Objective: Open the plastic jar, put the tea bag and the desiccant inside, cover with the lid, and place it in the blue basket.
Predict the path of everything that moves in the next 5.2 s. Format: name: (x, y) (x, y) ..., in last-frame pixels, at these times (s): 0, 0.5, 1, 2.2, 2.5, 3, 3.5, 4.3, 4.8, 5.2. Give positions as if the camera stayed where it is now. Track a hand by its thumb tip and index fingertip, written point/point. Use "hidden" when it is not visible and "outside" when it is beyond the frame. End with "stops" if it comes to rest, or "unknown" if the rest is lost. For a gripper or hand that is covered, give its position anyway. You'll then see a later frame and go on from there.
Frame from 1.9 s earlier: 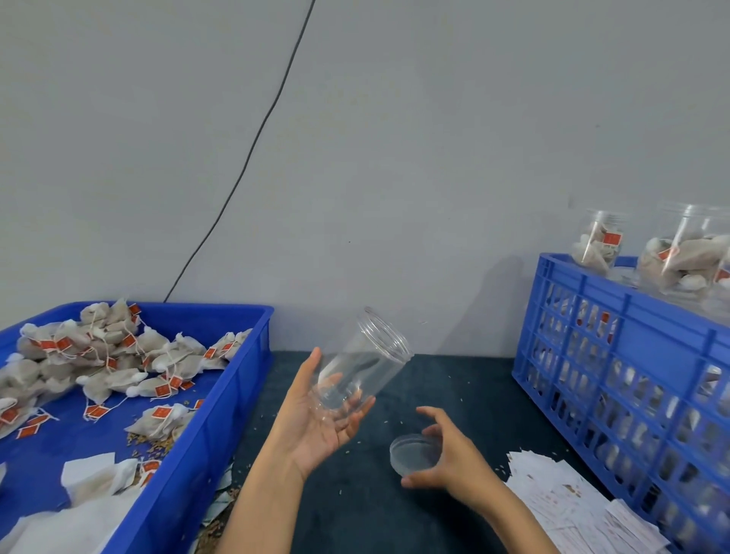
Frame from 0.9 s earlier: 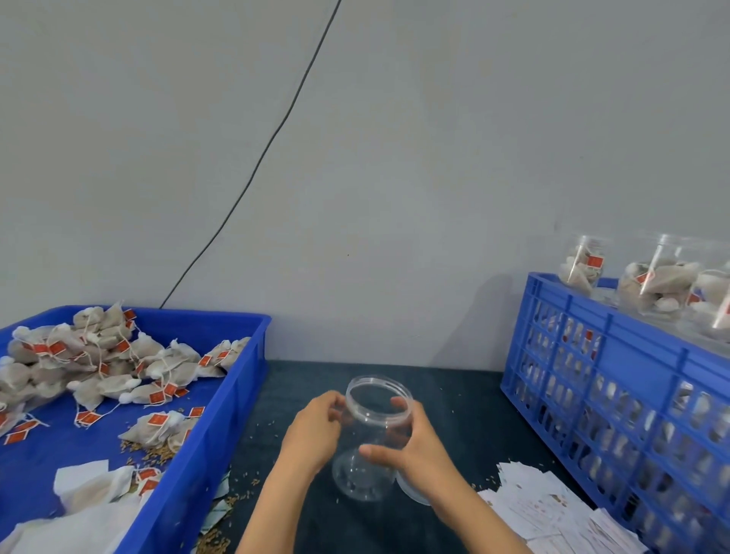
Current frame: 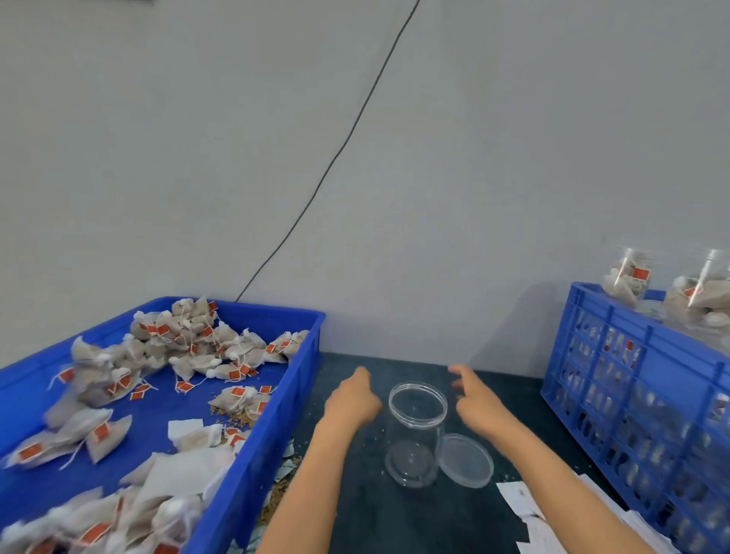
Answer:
bunch of tea bags: hidden hidden hidden (189, 431) (214, 395) (231, 376) (237, 361) (189, 407) (177, 403) (175, 400)
left hand: (370, 403)/(369, 384) (308, 350)/(316, 351) (207, 461)/(202, 454) (177, 410)/(172, 385) (179, 419)/(192, 417) (173, 512)/(178, 496) (178, 404)/(172, 404) (212, 411)/(219, 391) (193, 398)/(192, 395) (186, 389)/(193, 389)
right hand: (466, 407)/(447, 367) (331, 363)/(317, 341) (232, 407)/(212, 404) (183, 447)/(179, 435) (212, 402)/(213, 391) (220, 389)/(227, 378) (228, 361)/(235, 355) (190, 422)/(181, 397) (172, 516)/(200, 503) (193, 537)/(204, 507)

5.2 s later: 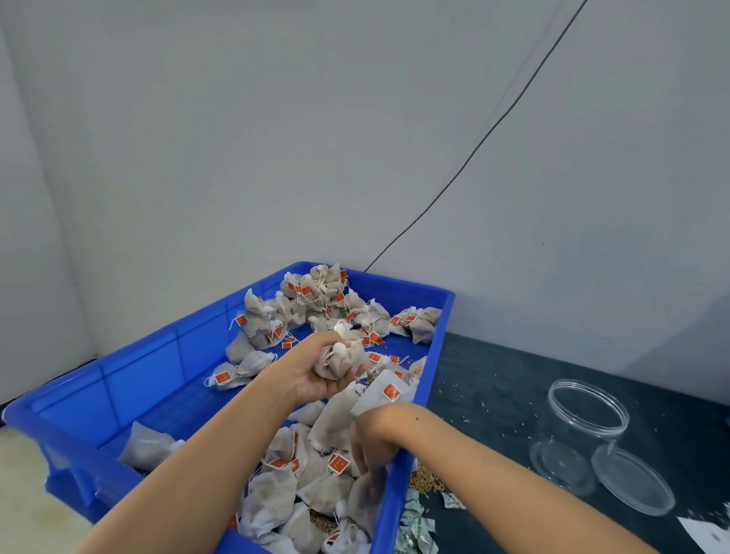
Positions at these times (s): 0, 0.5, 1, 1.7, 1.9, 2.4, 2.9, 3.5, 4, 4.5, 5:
bunch of tea bags: (340, 356) (338, 350) (370, 330) (525, 328) (537, 337) (545, 356) (546, 360) (538, 359) (552, 369) (529, 358) (530, 357)
tea bag with red tag: (365, 497) (377, 369) (409, 334) (568, 327) (598, 351) (550, 462) stops
tea bag with red tag: hidden hidden hidden hidden hidden hidden (566, 362) (577, 451) (582, 469) stops
tea bag with red tag: hidden hidden hidden hidden hidden hidden hidden hidden (571, 351) (591, 380) (573, 424)
left hand: (351, 348)/(352, 349) (348, 341)/(358, 342) (383, 321)/(380, 310) (541, 327)/(544, 317) (554, 336)/(549, 325) (548, 363)/(555, 346) (564, 355)/(560, 350) (545, 351)/(548, 348) (568, 378)/(586, 359) (540, 359)/(538, 341) (537, 356)/(531, 347)
right hand: (362, 482)/(363, 457) (365, 354)/(368, 347) (408, 320)/(414, 299) (574, 331)/(583, 311) (606, 356)/(618, 323) (582, 382)/(581, 378) (583, 356)/(592, 359) (605, 400)/(571, 400) (550, 352)/(556, 345) (587, 367)/(588, 363) (586, 401)/(578, 410)

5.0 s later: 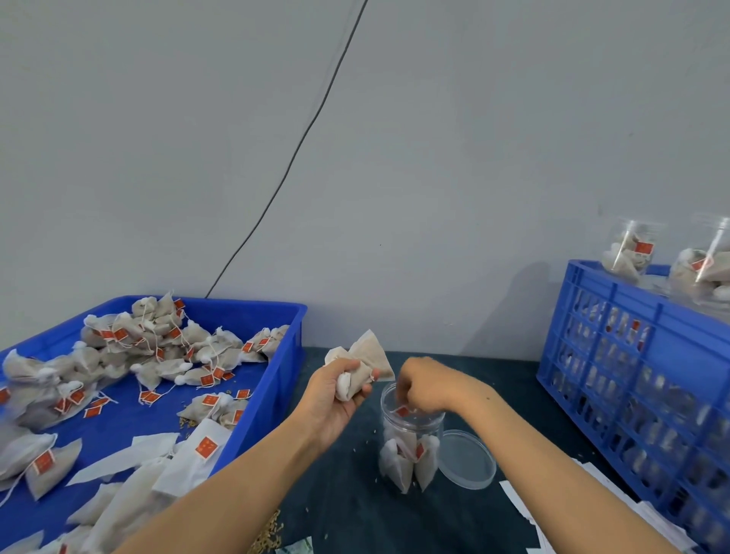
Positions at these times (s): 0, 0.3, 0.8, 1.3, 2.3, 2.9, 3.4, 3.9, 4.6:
tea bag with red tag: (406, 423) (408, 440) (408, 440) (408, 440) (408, 440) hidden hidden hidden hidden
tea bag with red tag: hidden (392, 368) (422, 344) (410, 401) (411, 432) (411, 432) (411, 432) hidden hidden
tea bag with red tag: hidden hidden hidden hidden (431, 355) (416, 417) (422, 448) stops
left hand: (363, 365)/(362, 354) (367, 365)/(381, 357) (368, 344)/(380, 339) (348, 365)/(365, 364) (387, 344)/(404, 349) (344, 381)/(356, 375) (341, 389)/(360, 376) (378, 439)/(402, 413) outside/(290, 528)
right hand: (415, 397)/(410, 407) (379, 397)/(358, 356) (408, 349)/(421, 350) (429, 381)/(409, 378) (419, 344)/(419, 350) (434, 398)/(420, 410) (455, 373)/(419, 369) (447, 409)/(417, 395) (420, 426)/(382, 410)

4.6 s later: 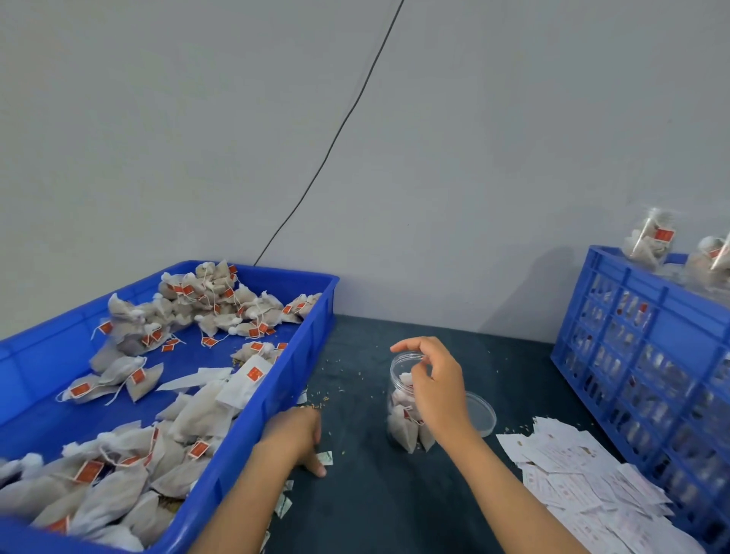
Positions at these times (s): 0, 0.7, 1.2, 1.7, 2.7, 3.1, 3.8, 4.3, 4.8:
clear round lid: (478, 415) (478, 415) (478, 415) (478, 415) (478, 415) (478, 415) (478, 415) (463, 408) (431, 353)
small green desiccant packet: (324, 458) (390, 350) (408, 385) (425, 419) (425, 419) (425, 419) (425, 419) (425, 421) (413, 413)
white paper slip: hidden hidden hidden hidden (550, 430) (451, 354) (418, 384) (419, 384) (409, 366)
left hand: (324, 471)/(316, 444) (392, 350)/(383, 348) (421, 369)/(417, 369) (421, 365)/(419, 351) (412, 355)/(423, 353) (399, 345)/(415, 360) (394, 362)/(406, 360) (431, 446)/(403, 385) (419, 434)/(397, 374)
right hand: (424, 373)/(392, 355) (446, 376)/(435, 362) (440, 375)/(436, 362) (471, 384)/(468, 373) (565, 446)/(556, 453) (458, 346)/(457, 350) (464, 332)/(450, 332) (446, 425)/(478, 376) (421, 362)/(422, 321)

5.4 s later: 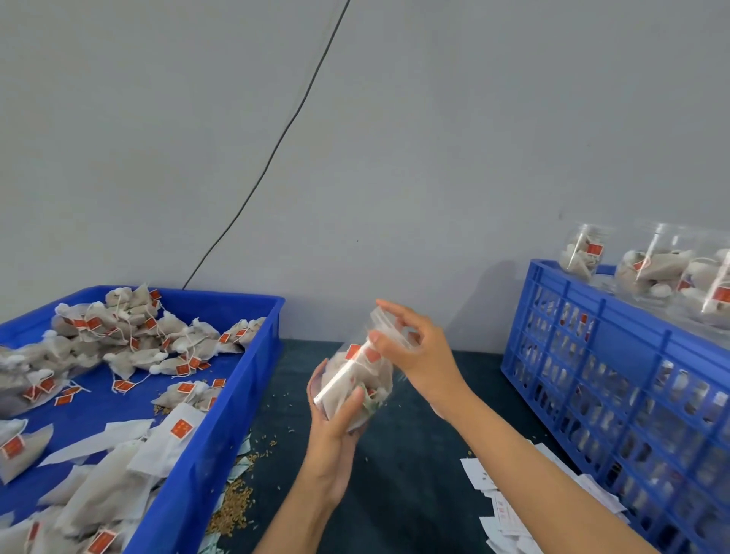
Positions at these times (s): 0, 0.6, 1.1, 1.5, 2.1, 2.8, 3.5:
clear plastic jar: (359, 377) (371, 373) (364, 366) (366, 357) (403, 318) outside outside
clear round lid: (394, 330) (397, 332) (411, 339) (401, 314) (421, 267) outside outside
small green desiccant packet: (370, 396) (366, 393) (365, 381) (363, 377) (391, 331) outside outside
left hand: (371, 398)/(341, 358) (353, 355)/(385, 371) (364, 353)/(364, 350) (345, 345)/(381, 346) (366, 307)/(414, 313) (723, 257)/(727, 247) outside
right hand: (368, 330)/(374, 299) (376, 323)/(363, 314) (386, 320)/(380, 296) (391, 312)/(380, 284) (417, 294)/(441, 269) outside outside

